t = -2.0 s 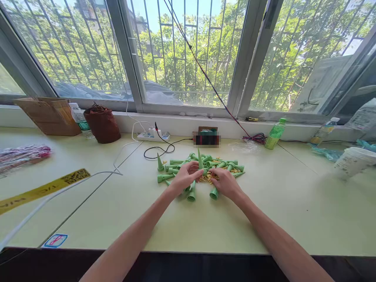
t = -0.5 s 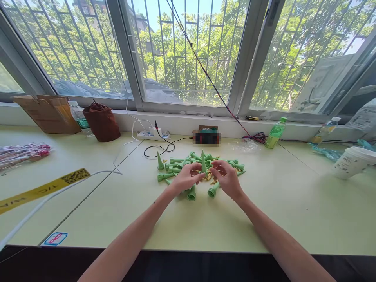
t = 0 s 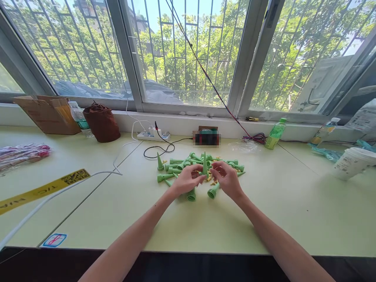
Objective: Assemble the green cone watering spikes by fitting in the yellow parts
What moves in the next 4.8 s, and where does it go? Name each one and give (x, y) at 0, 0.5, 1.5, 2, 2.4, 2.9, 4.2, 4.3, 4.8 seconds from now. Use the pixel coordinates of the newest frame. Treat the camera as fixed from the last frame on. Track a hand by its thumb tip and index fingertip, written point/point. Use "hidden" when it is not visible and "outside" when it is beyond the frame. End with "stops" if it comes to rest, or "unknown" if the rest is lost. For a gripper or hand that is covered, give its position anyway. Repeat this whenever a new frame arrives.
right hand: (212, 169)/(211, 167) (211, 169)/(212, 169) (209, 171)/(207, 172) (210, 171)/(208, 175) (210, 172)/(209, 177) (210, 170)/(210, 178) (211, 167)/(211, 170) (211, 168)/(210, 168) (210, 170)/(210, 174)

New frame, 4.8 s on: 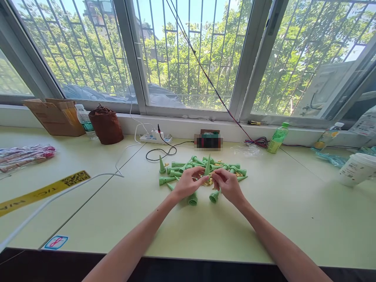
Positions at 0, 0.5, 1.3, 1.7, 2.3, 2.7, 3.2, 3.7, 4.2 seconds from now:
green cone watering spike: (207, 168) (209, 174) (209, 178) (209, 181) (211, 173) (207, 177) stops
left hand: (210, 177)/(209, 173) (207, 178)/(211, 173) (208, 173)/(207, 170) (211, 180)/(209, 170) (208, 173)/(206, 168) (205, 168)/(206, 175) (207, 168)/(208, 174) (208, 170)/(208, 172) (208, 173)/(208, 172)
right hand: (213, 174)/(212, 178) (212, 173)/(216, 182) (214, 173)/(213, 178) (214, 171)/(217, 181) (218, 168)/(220, 178) (215, 171)/(214, 179) stops

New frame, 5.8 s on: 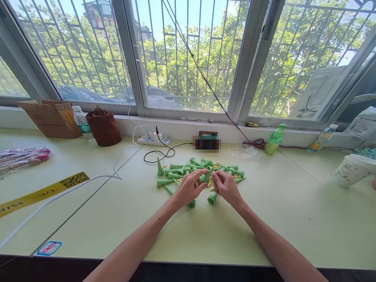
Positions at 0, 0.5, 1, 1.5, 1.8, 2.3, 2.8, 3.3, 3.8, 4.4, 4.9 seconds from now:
left hand: (206, 183)/(209, 172) (209, 183)/(211, 173) (207, 173)/(207, 175) (210, 182)/(207, 172) (210, 185)/(208, 172) (209, 178)/(206, 170) (202, 168)/(208, 173) (208, 175)/(206, 172) (212, 186)/(206, 168) (209, 184)/(208, 169) (206, 184)/(209, 173)

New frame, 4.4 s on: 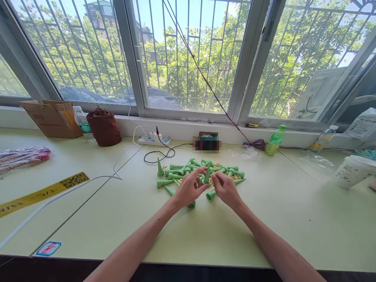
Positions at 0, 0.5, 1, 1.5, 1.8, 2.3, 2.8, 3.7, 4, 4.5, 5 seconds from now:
left hand: (209, 185)/(208, 169) (207, 184)/(210, 174) (206, 174)/(204, 168) (209, 178)/(207, 174) (211, 185)/(209, 172) (206, 183)/(210, 176) (204, 171)/(204, 172) (208, 186)/(209, 170) (210, 182)/(207, 174) (212, 182)/(208, 179) (210, 182)/(209, 181)

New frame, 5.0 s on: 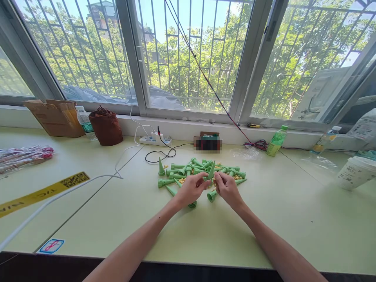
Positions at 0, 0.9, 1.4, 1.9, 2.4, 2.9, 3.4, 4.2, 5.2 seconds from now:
green cone watering spike: (211, 173) (207, 178) (207, 178) (210, 179) (209, 178) (208, 180) (210, 179) (209, 178) (204, 178)
left hand: (211, 182)/(210, 181) (209, 179)/(205, 189) (210, 179)/(199, 190) (210, 183)/(200, 191) (210, 182)/(200, 190) (212, 180)/(200, 189) (211, 184)/(201, 192) (211, 179)/(202, 190) (207, 173)/(208, 174)
right hand: (214, 173)/(218, 185) (210, 180)/(218, 189) (211, 178)/(217, 189) (211, 177)/(218, 188) (211, 177)/(217, 189) (212, 179)/(221, 189) (212, 178)/(219, 188) (212, 177)/(219, 189) (210, 181)/(211, 188)

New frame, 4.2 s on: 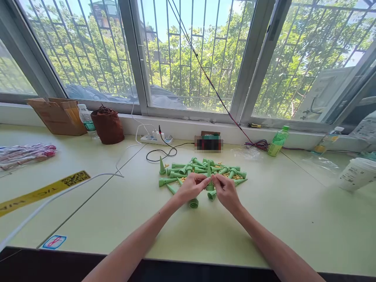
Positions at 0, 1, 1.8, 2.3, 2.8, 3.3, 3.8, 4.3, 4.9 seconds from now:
green cone watering spike: (210, 177) (205, 177) (205, 176) (205, 177) (204, 176) (203, 186) (203, 189) (203, 189) hidden
left hand: (212, 179)/(202, 189) (208, 172)/(209, 173) (208, 171)/(206, 175) (208, 171)/(206, 176) (204, 167)/(202, 171) (207, 178)/(205, 184) (207, 179)/(207, 182) (210, 176)/(208, 175) (211, 178)/(209, 179)
right hand: (213, 176)/(219, 188) (211, 181)/(211, 188) (210, 182)/(214, 190) (210, 182)/(214, 189) (212, 176)/(212, 178) (216, 177)/(213, 179) (216, 182)/(209, 177) (215, 182)/(209, 180) (212, 183)/(209, 182)

